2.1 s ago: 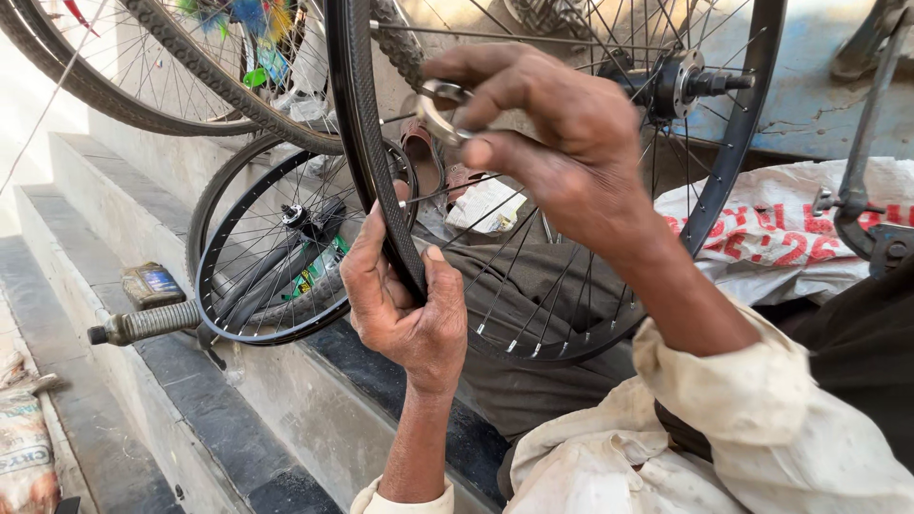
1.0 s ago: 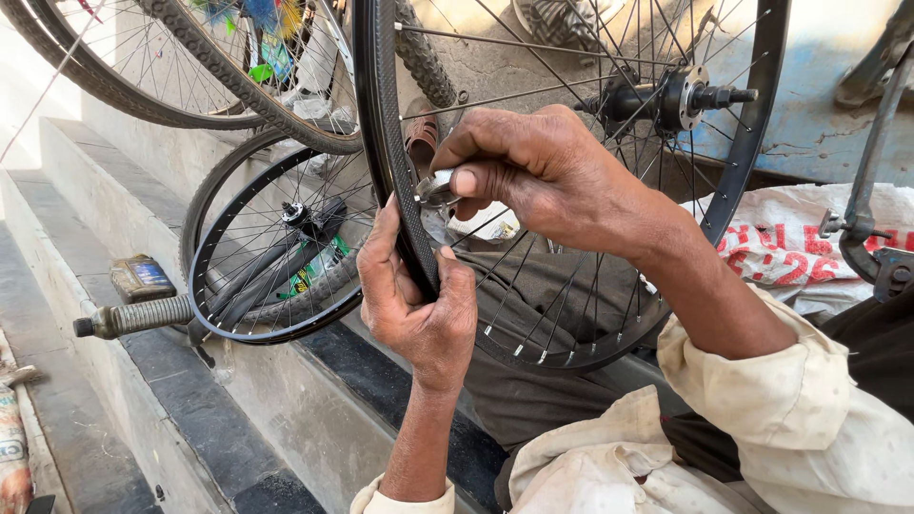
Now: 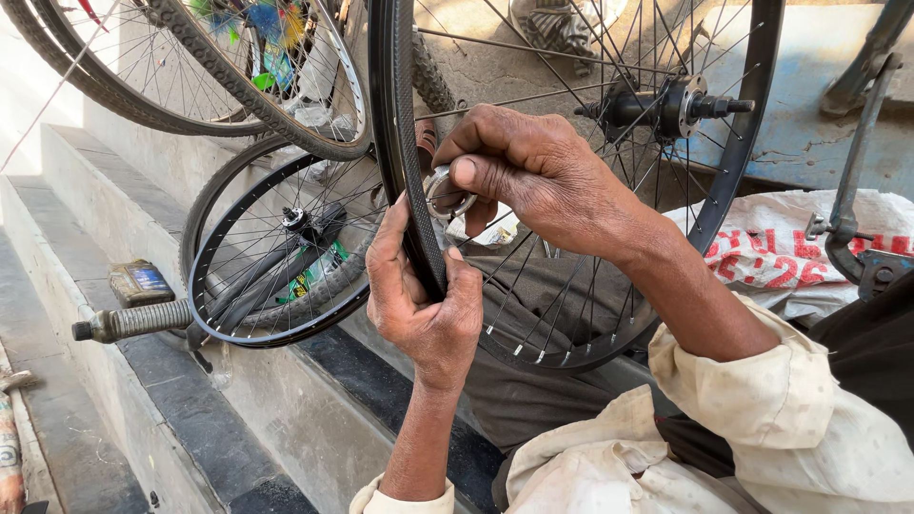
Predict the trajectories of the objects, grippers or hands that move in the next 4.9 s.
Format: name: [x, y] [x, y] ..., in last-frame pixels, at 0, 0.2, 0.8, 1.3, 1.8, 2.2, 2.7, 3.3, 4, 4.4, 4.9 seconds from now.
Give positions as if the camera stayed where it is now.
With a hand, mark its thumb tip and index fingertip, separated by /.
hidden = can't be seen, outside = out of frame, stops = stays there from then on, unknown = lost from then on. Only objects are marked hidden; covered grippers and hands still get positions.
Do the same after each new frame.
black spoked bicycle wheel without tire: [636, 110] [638, 110] [643, 110] [639, 114] [643, 114] [634, 118] [658, 118] [656, 127] [599, 156] [587, 173] [584, 130]
round silver spoke wrench: [447, 191] [448, 192] [460, 190] [470, 176] [461, 182] [453, 191] [459, 189] [461, 198] [574, 139] [586, 129] [601, 117]
left hand: [456, 252]/[398, 204] [457, 252]/[400, 203] [426, 282]/[418, 189] [409, 276]/[421, 177] [440, 259]/[413, 191] [436, 267]/[410, 198] [439, 264]/[418, 202] [432, 265]/[416, 209] [420, 269]/[427, 181] [428, 282]/[427, 178] [418, 265]/[418, 161]
right hand: [457, 172]/[443, 168] [457, 170]/[445, 167] [463, 198]/[439, 146] [467, 220]/[476, 159] [450, 224]/[449, 143] [456, 217]/[447, 150] [456, 208]/[441, 133] [459, 255]/[467, 224] [583, 161]/[569, 152] [658, 138]/[679, 169] [617, 157]/[629, 154]

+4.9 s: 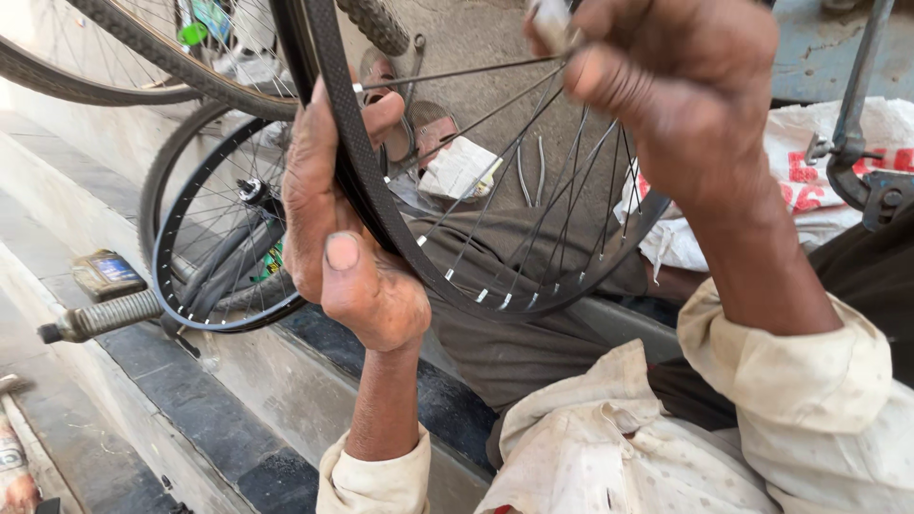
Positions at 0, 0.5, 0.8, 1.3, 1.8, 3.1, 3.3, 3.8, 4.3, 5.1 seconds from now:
black spoked bicycle wheel without tire: [528, 43] outside outside outside outside outside [521, 26] [514, 63] [529, 75] [551, 63]
round silver spoke wrench: [553, 24] [422, 140] [398, 157] [408, 153] [417, 162] hidden hidden hidden hidden hidden
left hand: [334, 242]/[327, 107] [321, 234]/[320, 107] [325, 238]/[320, 106] [330, 229]/[317, 89] [336, 237]/[341, 107] [521, 198]/[421, 124] [531, 192]/[393, 122] [533, 222]/[416, 128] [507, 229]/[397, 159] [510, 235]/[407, 169]
right hand: [576, 76]/[593, 72] [459, 184]/[441, 150] [417, 193]/[418, 155] [425, 202]/[421, 112] [425, 216]/[386, 118] [468, 87]/[451, 41] [500, 95]/[508, 57] [492, 143]/[454, 39] [470, 171]/[426, 78] [480, 180]/[431, 97]

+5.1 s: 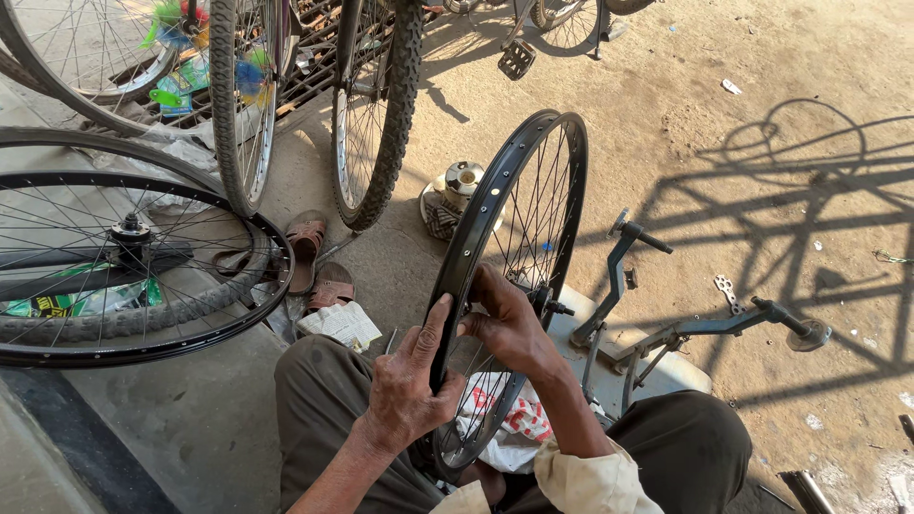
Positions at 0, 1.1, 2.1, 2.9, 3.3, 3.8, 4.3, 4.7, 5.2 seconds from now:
black spoked bicycle wheel without tire: [521, 293] [530, 295] [537, 320] [550, 324] [548, 323] [543, 321] [554, 321] [541, 310] [539, 306]
round silver spoke wrench: hidden hidden [449, 266] [484, 308] [447, 312] [457, 307] [464, 289] [473, 285] [480, 280]
left hand: [443, 371]/[434, 297] [445, 372]/[443, 299] [422, 337]/[417, 292] [410, 357]/[417, 314] [411, 349]/[418, 310] [423, 337]/[425, 291] [449, 312]/[460, 266] [433, 353]/[431, 302] [422, 342]/[422, 297]
right hand: [452, 327]/[450, 274] [447, 318]/[459, 286] [461, 263]/[456, 254] [484, 333]/[498, 317] [451, 341]/[456, 324] [442, 330]/[460, 312] [450, 299]/[474, 269] [455, 293]/[453, 266] [475, 295]/[468, 254]

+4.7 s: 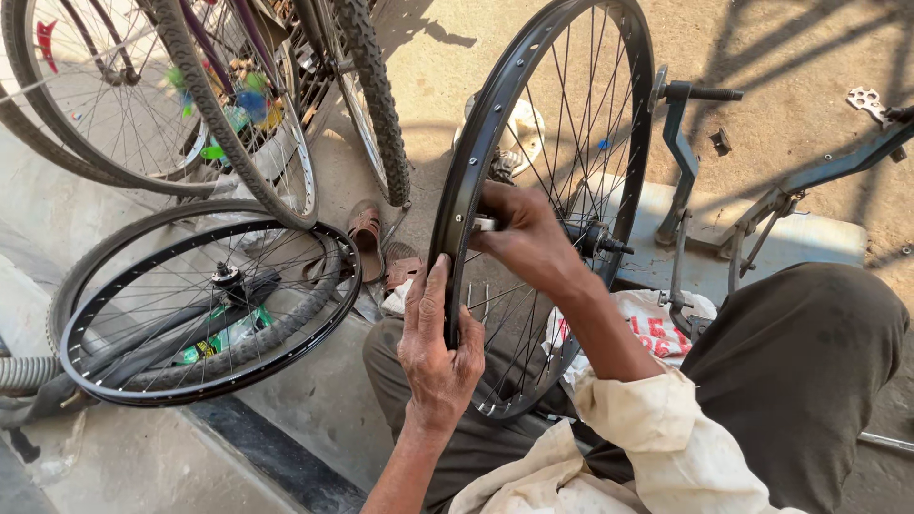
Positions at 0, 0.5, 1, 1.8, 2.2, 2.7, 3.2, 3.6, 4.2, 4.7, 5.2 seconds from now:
round silver spoke wrench: [484, 224] [480, 218] [497, 227] [503, 229] [500, 224] [528, 211] [486, 237] [485, 236] [491, 240] hidden hidden
left hand: [463, 305]/[436, 259] [452, 297]/[431, 255] [470, 308]/[449, 264] [473, 319]/[451, 277] [469, 316]/[448, 275] [470, 304]/[448, 256] [470, 291]/[451, 241] [470, 292]/[452, 240] [474, 293]/[456, 239] [471, 293]/[448, 238] [508, 224]/[484, 166]
right hand: [467, 238]/[456, 212] [475, 237]/[463, 195] [501, 212]/[487, 197] [517, 223]/[501, 205] [504, 243]/[517, 227] [522, 236]/[533, 223] [486, 260]/[489, 242] [494, 250]/[483, 239] [466, 261]/[454, 207] [469, 279]/[459, 224] [502, 210]/[513, 182]

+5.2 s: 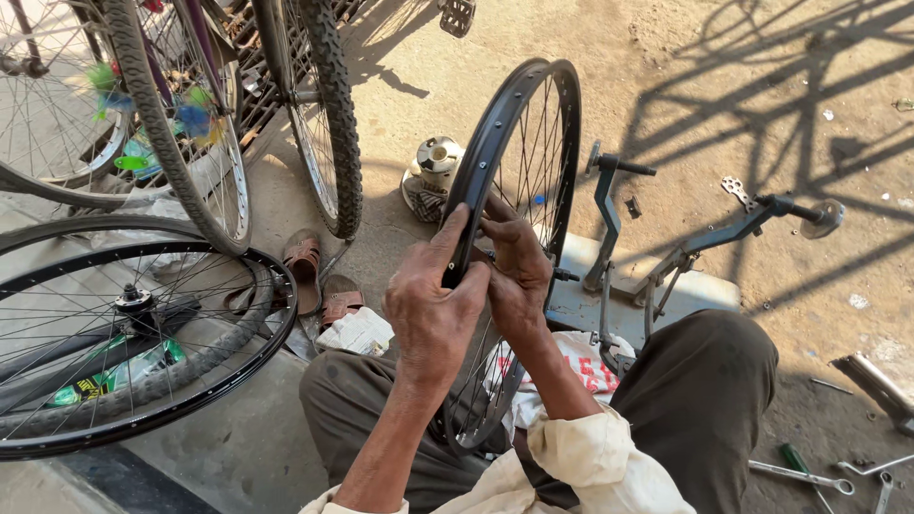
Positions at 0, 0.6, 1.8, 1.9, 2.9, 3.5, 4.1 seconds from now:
black spoked bicycle wheel without tire: [517, 260] [523, 241] [520, 240] [522, 245] [523, 243] [523, 230] [509, 231]
round silver spoke wrench: hidden [535, 186] hidden hidden [516, 233] hidden hidden
left hand: [475, 265]/[457, 210] [488, 294]/[473, 214] [480, 282]/[469, 208] [477, 285]/[465, 210] [491, 302]/[473, 221] [484, 280]/[473, 192] [479, 270]/[463, 185]
right hand: [468, 252]/[481, 227] [537, 209]/[542, 201] [500, 241]/[489, 203] [478, 238]/[482, 205] [524, 232]/[524, 210] [506, 213]/[508, 203] [502, 217]/[493, 196]

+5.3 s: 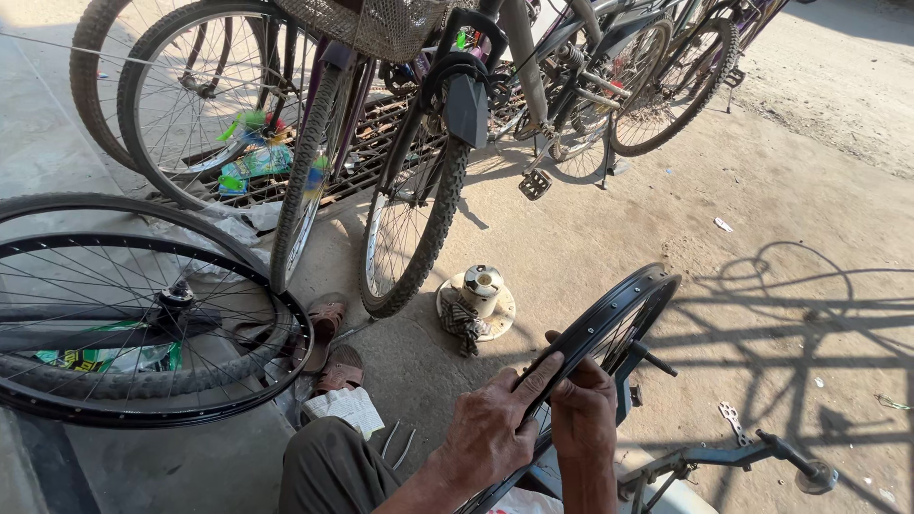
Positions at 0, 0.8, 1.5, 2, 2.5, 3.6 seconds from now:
black spoked bicycle wheel without tire: [578, 393] [577, 406] [562, 406] [550, 399] [566, 402] [568, 402]
left hand: [530, 415]/[550, 352] [525, 435]/[551, 359] [517, 426]/[543, 345] [504, 421]/[520, 342] [519, 419]/[539, 342] [538, 418]/[551, 344]
right hand: [556, 377]/[556, 342] [591, 365]/[590, 354] [550, 393]/[557, 379] [550, 385]/[546, 375] [526, 368]/[529, 338] [546, 355]/[577, 338]

